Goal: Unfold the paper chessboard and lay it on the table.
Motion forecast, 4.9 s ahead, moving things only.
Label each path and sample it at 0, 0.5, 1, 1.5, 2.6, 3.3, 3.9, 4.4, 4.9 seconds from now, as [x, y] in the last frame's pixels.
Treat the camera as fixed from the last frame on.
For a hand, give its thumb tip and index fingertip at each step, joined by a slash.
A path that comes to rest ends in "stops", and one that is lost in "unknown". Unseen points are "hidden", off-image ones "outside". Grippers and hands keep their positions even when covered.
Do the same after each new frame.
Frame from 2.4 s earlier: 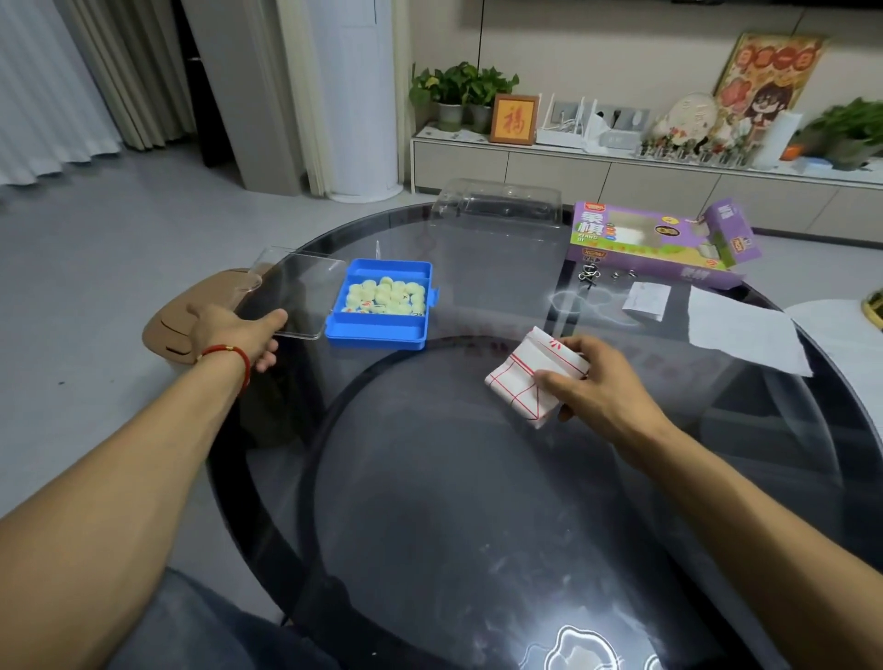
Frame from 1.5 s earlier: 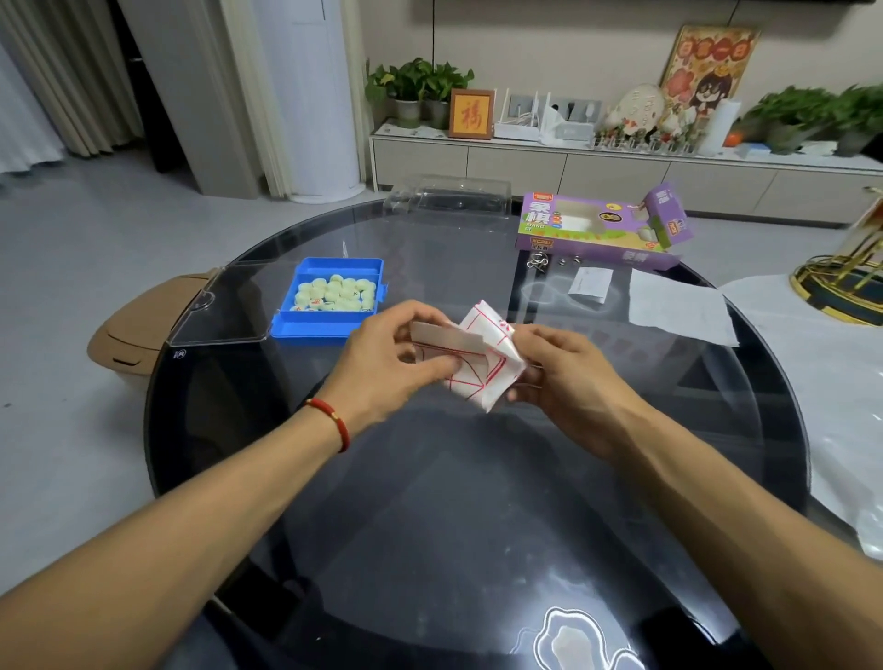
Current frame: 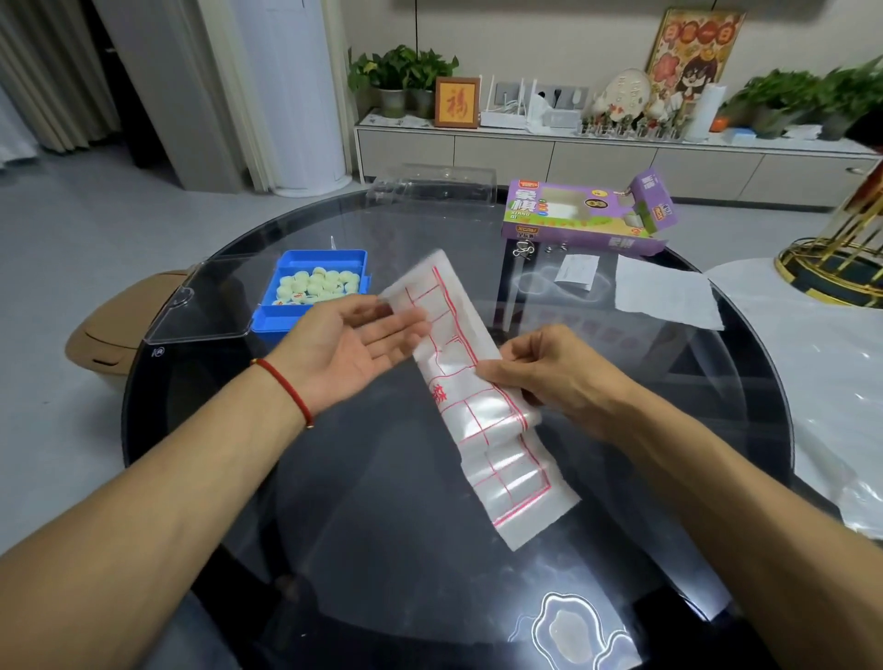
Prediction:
paper chessboard with red grid: [473, 398] [490, 422] [460, 381] [466, 336] [507, 398] [498, 417] stops
left hand: [386, 303]/[404, 305] [441, 351]/[419, 317] [400, 320]/[384, 291] [364, 265]/[349, 234] [316, 345]/[310, 350] [484, 417]/[491, 358] [487, 360]/[479, 309] [479, 364]/[471, 314] [477, 389]/[473, 332]
right hand: [478, 367]/[482, 384] [458, 352]/[478, 376] [502, 321]/[519, 340] [567, 269]/[569, 300] [701, 300]/[680, 341] [588, 405]/[587, 366] [527, 370]/[533, 322] [542, 349]/[554, 302] [505, 407]/[510, 345]

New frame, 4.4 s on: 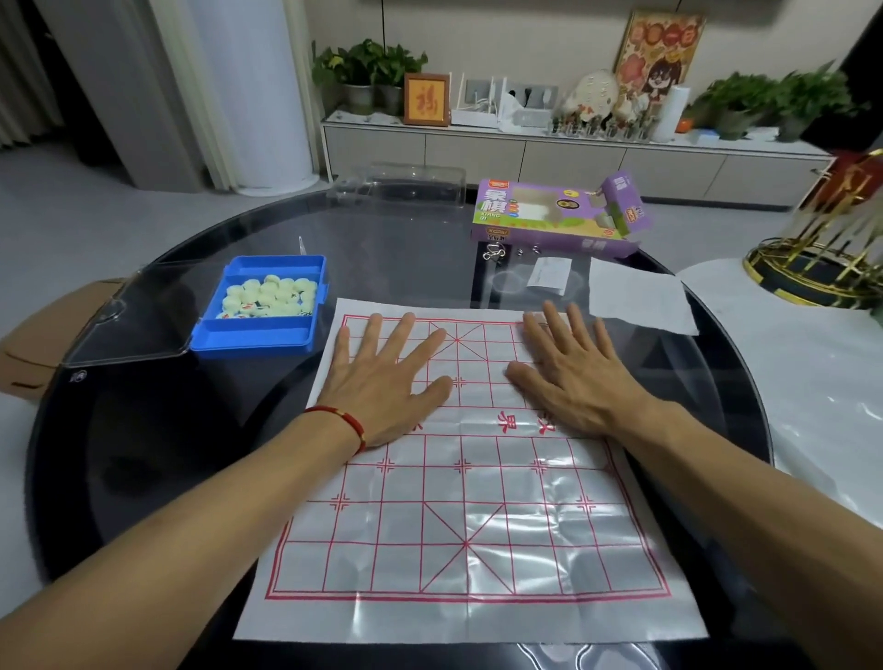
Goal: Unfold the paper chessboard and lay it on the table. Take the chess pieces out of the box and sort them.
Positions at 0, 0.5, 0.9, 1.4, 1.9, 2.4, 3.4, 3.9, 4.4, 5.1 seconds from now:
blue plastic box with clear hinged lid: [265, 303] [265, 303] [265, 303] [262, 305] [259, 303] [259, 303] [259, 303] [263, 303] [228, 320] [211, 352]
left hand: [447, 379]/[438, 323] [444, 408]/[440, 345] [400, 385]/[389, 331] [203, 364]/[182, 365] [258, 380]/[258, 365] [245, 393]/[249, 376] [388, 418]/[403, 369] [200, 364]/[208, 367] [129, 339]/[163, 341] [103, 381]/[114, 357]
right hand: [513, 361]/[525, 309] [475, 426]/[480, 357] [456, 421]/[450, 353] [314, 315]/[324, 302] [363, 342]/[393, 316] [426, 358]/[471, 325] [539, 278]/[545, 258] [302, 320]/[321, 299] [286, 341]/[297, 339] [196, 344]/[212, 328]

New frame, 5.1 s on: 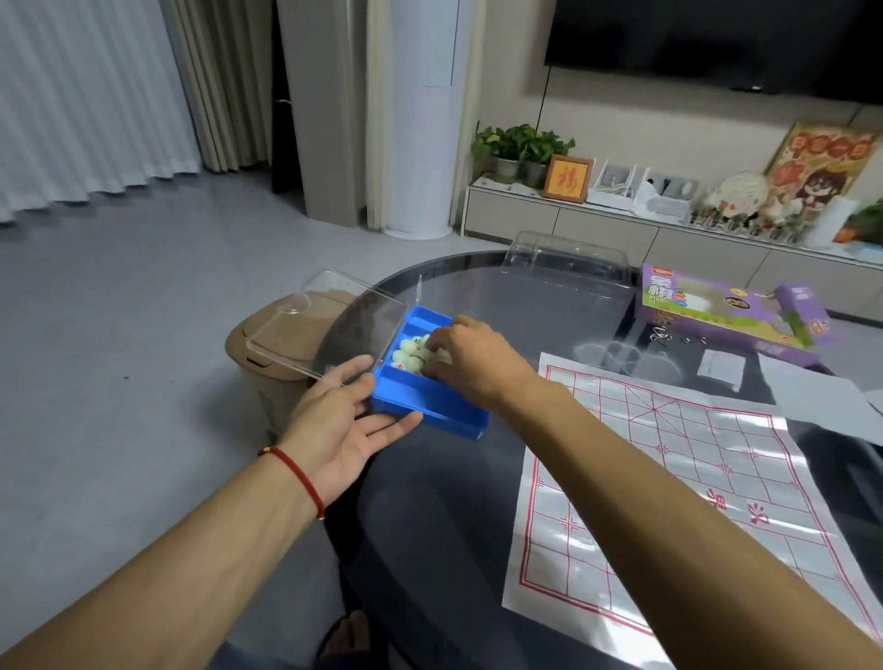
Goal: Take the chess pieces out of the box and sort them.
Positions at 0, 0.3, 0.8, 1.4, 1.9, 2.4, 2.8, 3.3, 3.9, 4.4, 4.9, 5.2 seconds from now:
blue plastic box with clear hinged lid: [435, 373] [440, 376] [437, 375] [388, 354] [394, 356] [395, 357] [396, 359] [396, 359] [397, 359] [405, 362] stops
round cream chess piece: hidden hidden hidden hidden [474, 392] [474, 403] [472, 412] stops
left hand: [378, 379]/[381, 362] [385, 381]/[387, 364] [384, 376]/[385, 360] [336, 364]/[331, 349] [340, 368]/[339, 351] [343, 365]/[341, 351] [346, 367]/[344, 352] [345, 366]/[345, 352] [347, 366]/[346, 352] [355, 370]/[353, 354] stops
right hand: [428, 364]/[434, 353] [442, 363]/[437, 356] [448, 362]/[435, 354] [495, 394]/[477, 387] [471, 397]/[457, 379] [477, 404]/[467, 392] [476, 411]/[465, 393] [493, 401]/[480, 388] [481, 413]/[493, 422] [459, 367]/[460, 357] [435, 364]/[433, 356] [427, 364]/[422, 357]

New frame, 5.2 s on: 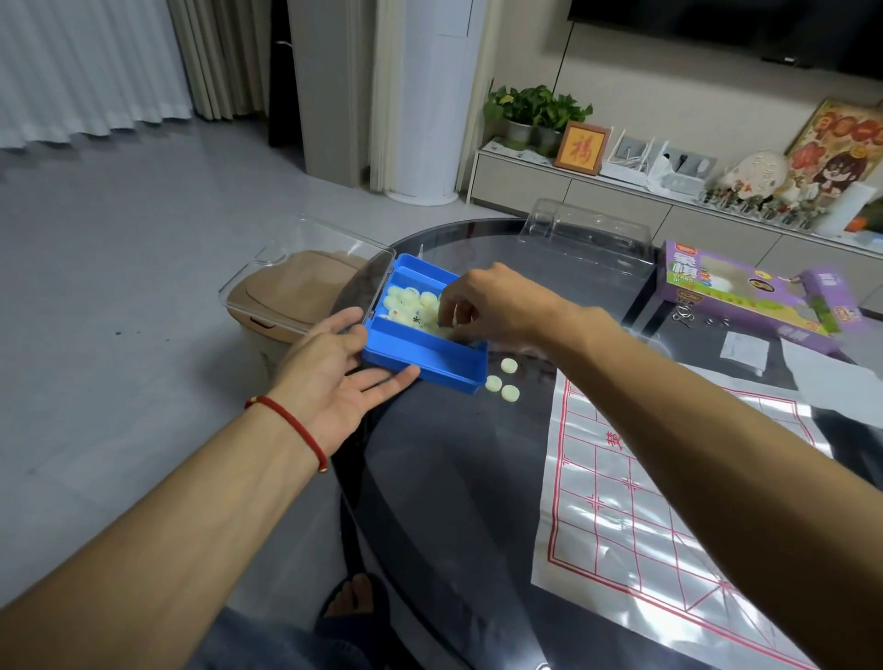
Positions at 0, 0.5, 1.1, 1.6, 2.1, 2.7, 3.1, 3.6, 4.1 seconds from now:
round cream chess piece: hidden [534, 363] [518, 381] stops
round cream chess piece: hidden hidden hidden hidden hidden hidden [454, 288] [496, 338] [501, 343]
right hand: [449, 332]/[444, 324] [534, 364]/[534, 354] [523, 360]/[522, 353] [474, 310]/[460, 308] [455, 318]/[438, 304] [446, 320]/[436, 308] [466, 294]/[459, 284] [503, 333]/[498, 322] [465, 317]/[456, 316]

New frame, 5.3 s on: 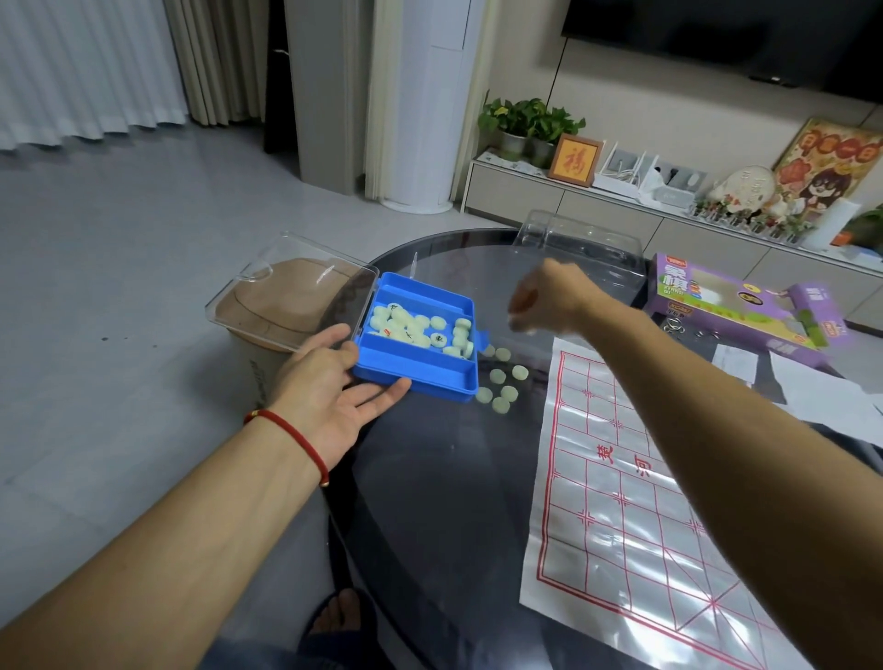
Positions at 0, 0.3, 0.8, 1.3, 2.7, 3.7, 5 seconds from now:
blue plastic box with clear hinged lid: [419, 336] [423, 334] [422, 333] [420, 334] [421, 330] [392, 322] [418, 329]
round cream chess piece: [517, 321] [518, 348] [534, 354] stops
round cream chess piece: hidden hidden hidden hidden [460, 301] [466, 368] [466, 368]
round cream chess piece: hidden hidden hidden [452, 339] [481, 348] stops
left hand: [363, 349]/[362, 329] [369, 345]/[368, 327] [368, 345]/[367, 326] [363, 347]/[364, 326] [363, 348]/[362, 326] [342, 339]/[337, 318] [360, 344]/[359, 320]
right hand: [513, 323]/[509, 314] [516, 353]/[513, 345] [525, 309]/[521, 320] [457, 344]/[446, 332] [472, 307]/[457, 298] [482, 351]/[474, 348] [451, 326]/[446, 319]

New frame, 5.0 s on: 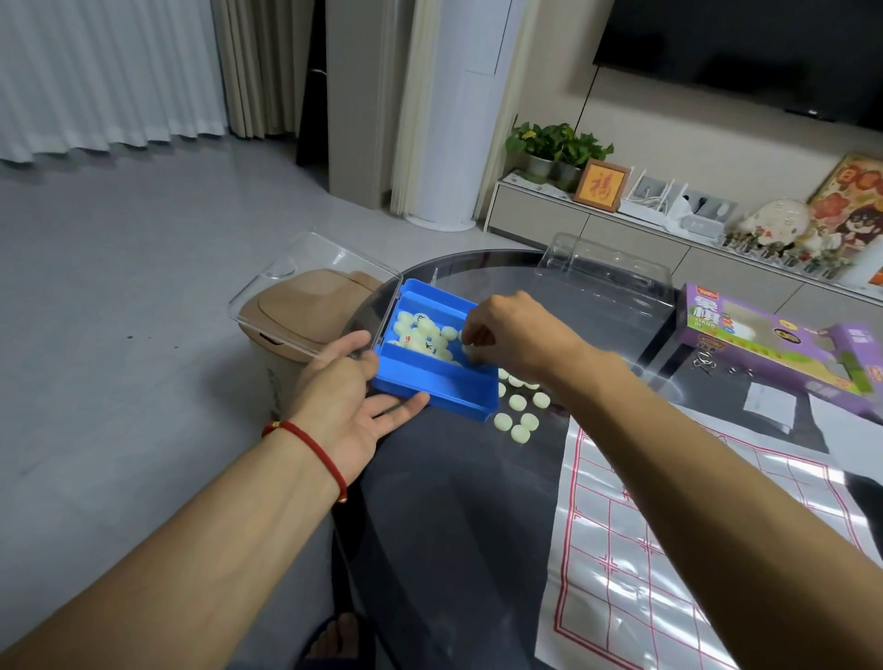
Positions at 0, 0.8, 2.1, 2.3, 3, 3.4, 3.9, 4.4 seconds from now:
blue plastic box with clear hinged lid: [439, 349] [433, 344] [391, 387] [391, 389] [411, 393] stops
round cream chess piece: hidden hidden hidden hidden hidden [429, 403] [455, 356] [491, 399]
left hand: [379, 361]/[380, 337] [374, 359]/[376, 339] [322, 400]/[317, 387] [323, 412]/[318, 402] [354, 418]/[355, 433] stops
right hand: [472, 348]/[468, 340] [469, 350]/[450, 338] [514, 343]/[507, 334] [520, 357]/[519, 346] [443, 402]/[427, 397] [433, 405]/[414, 401] [461, 360]/[454, 351] [496, 402]/[491, 391]

